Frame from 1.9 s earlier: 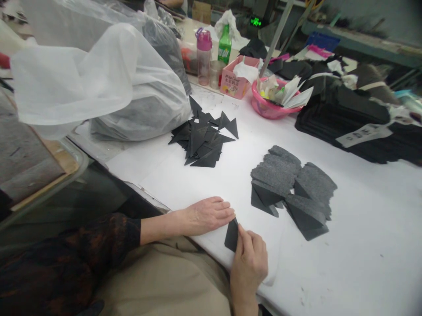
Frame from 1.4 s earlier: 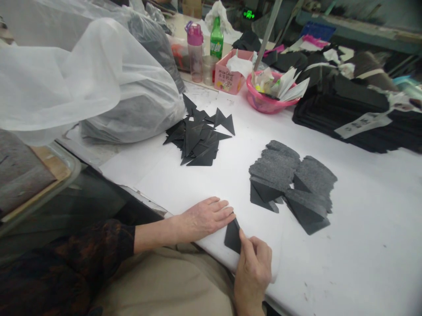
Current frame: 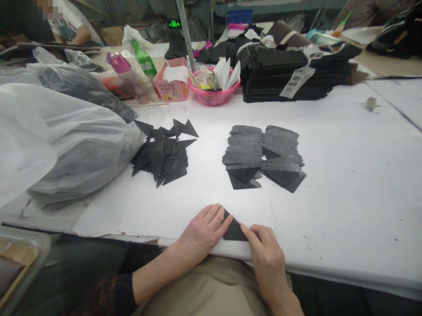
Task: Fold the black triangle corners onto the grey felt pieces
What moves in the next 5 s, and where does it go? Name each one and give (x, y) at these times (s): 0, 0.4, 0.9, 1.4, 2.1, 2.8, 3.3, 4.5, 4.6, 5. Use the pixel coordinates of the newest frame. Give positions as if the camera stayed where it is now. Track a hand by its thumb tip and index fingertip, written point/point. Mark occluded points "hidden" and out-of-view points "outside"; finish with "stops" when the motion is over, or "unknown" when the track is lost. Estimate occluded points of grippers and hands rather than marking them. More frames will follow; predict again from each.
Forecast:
black triangle felt piece: (234, 230) (236, 230) (237, 231) (239, 230) (231, 220) (226, 215) (228, 217) (237, 229) (236, 229) (232, 226)
left hand: (222, 227)/(231, 217) (226, 228)/(235, 218) (231, 232)/(239, 222) (238, 236)/(244, 227) (243, 243)/(250, 233) (243, 245)/(251, 235) (244, 247)/(253, 237) (228, 232)/(231, 217) (227, 232)/(228, 215) (226, 231)/(227, 216)
right hand: (247, 236)/(241, 224) (251, 242)/(244, 228) (255, 246)/(247, 233) (259, 246)/(250, 234) (262, 248)/(256, 239) (263, 250)/(255, 241) (266, 254)/(257, 242) (262, 254)/(259, 242) (264, 255)/(262, 243) (242, 235)/(250, 231)

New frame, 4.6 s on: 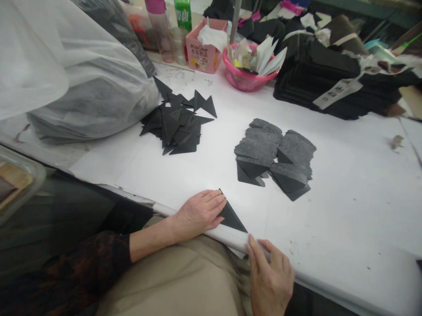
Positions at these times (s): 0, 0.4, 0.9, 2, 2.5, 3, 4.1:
black triangle felt piece: (231, 217) (229, 213) (226, 208) (217, 203) hidden hidden hidden
black triangle felt piece: (253, 168) (253, 168) (253, 168) (253, 168) (254, 169) (251, 165) (226, 222)
left hand: (223, 217)/(228, 202) (222, 216)/(226, 203) (225, 214)/(220, 185) (221, 195)/(221, 202) (201, 163)/(201, 161) (208, 173)/(212, 174) (221, 205)/(215, 210)
right hand: (250, 246)/(251, 236) (236, 224)/(243, 223) (236, 223)/(237, 228) (239, 216)/(233, 225) (260, 181)/(257, 178) (252, 172)/(254, 172) (230, 214)/(229, 207)

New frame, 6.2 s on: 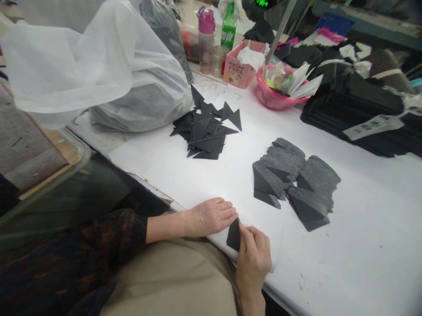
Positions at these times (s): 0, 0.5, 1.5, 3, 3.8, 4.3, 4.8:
black triangle felt piece: (233, 235) (234, 236) (233, 227) (239, 231) (236, 216) (234, 210) (234, 211)
left hand: (231, 221)/(237, 218) (231, 223)/(237, 219) (232, 214)/(238, 212) (236, 228)/(242, 224) (241, 238)/(244, 236) (243, 244)/(245, 241) (243, 246)/(246, 241)
right hand: (243, 233)/(240, 225) (243, 237)/(240, 227) (241, 229)/(241, 222) (248, 250)/(247, 239) (250, 254)/(249, 245) (250, 254)/(249, 249) (250, 255)/(253, 250)

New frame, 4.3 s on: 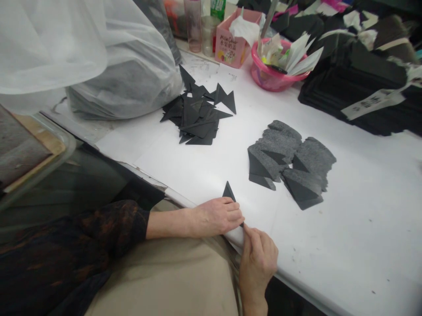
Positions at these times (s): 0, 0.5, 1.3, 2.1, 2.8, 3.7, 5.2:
black triangle felt piece: (229, 193) (230, 194) (228, 193) (229, 194) (232, 202) (233, 205) hidden
left hand: (239, 223)/(241, 221) (238, 225)/(241, 221) (238, 226)/(241, 223) (238, 228)/(244, 224) (232, 219)/(238, 216) (226, 209)/(225, 203) (205, 163)/(210, 161)
right hand: (245, 232)/(245, 228) (246, 233)/(249, 229) (247, 235)/(247, 229) (248, 238)/(249, 231) (241, 236)/(244, 224) (236, 217)/(244, 215) (262, 172)/(272, 175)

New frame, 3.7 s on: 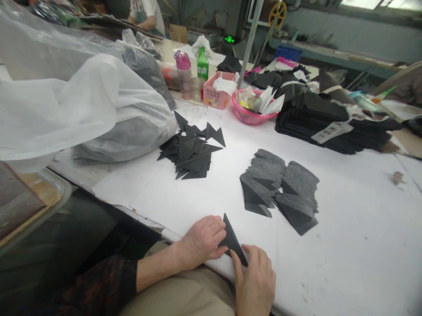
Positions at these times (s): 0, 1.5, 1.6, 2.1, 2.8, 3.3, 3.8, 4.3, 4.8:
black triangle felt piece: (255, 191) (254, 190) (255, 191) (253, 188) (245, 203) (240, 203) (240, 203) (273, 233) (227, 253)
left hand: (226, 245)/(224, 239) (201, 197)/(206, 195) (201, 197)/(206, 195) (215, 204)/(221, 201) (245, 202)/(236, 210) (242, 213)/(233, 213) (236, 217)/(240, 211) (231, 215)/(236, 212) (214, 243)/(211, 245)
right hand: (237, 254)/(244, 250) (256, 199)/(265, 202) (256, 199)/(265, 202) (255, 197)/(262, 204) (251, 213)/(259, 203) (245, 216)/(241, 214) (247, 214)/(247, 216) (280, 252)/(285, 247) (229, 272)/(228, 266)

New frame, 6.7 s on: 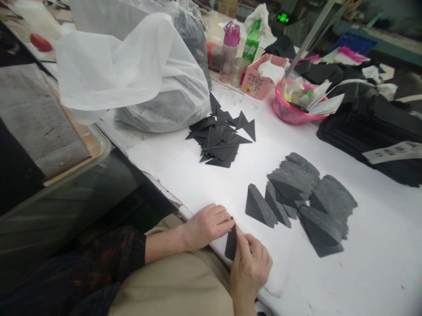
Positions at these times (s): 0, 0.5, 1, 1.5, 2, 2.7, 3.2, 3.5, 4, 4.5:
left hand: (231, 227)/(233, 224) (230, 226)/(234, 223) (229, 226)/(233, 223) (228, 219)/(231, 217) (227, 224)/(235, 220) (228, 230)/(237, 226) (229, 235)/(238, 232) (229, 225)/(237, 224) (230, 231)/(240, 228) (235, 238)/(242, 235)
right hand: (238, 239)/(238, 227) (239, 240)/(236, 228) (239, 240)/(235, 228) (236, 231)/(234, 221) (237, 237)/(238, 233) (239, 245)/(238, 233) (243, 256)/(241, 246) (240, 244)/(238, 236) (244, 251)/(242, 241) (245, 258)/(245, 249)

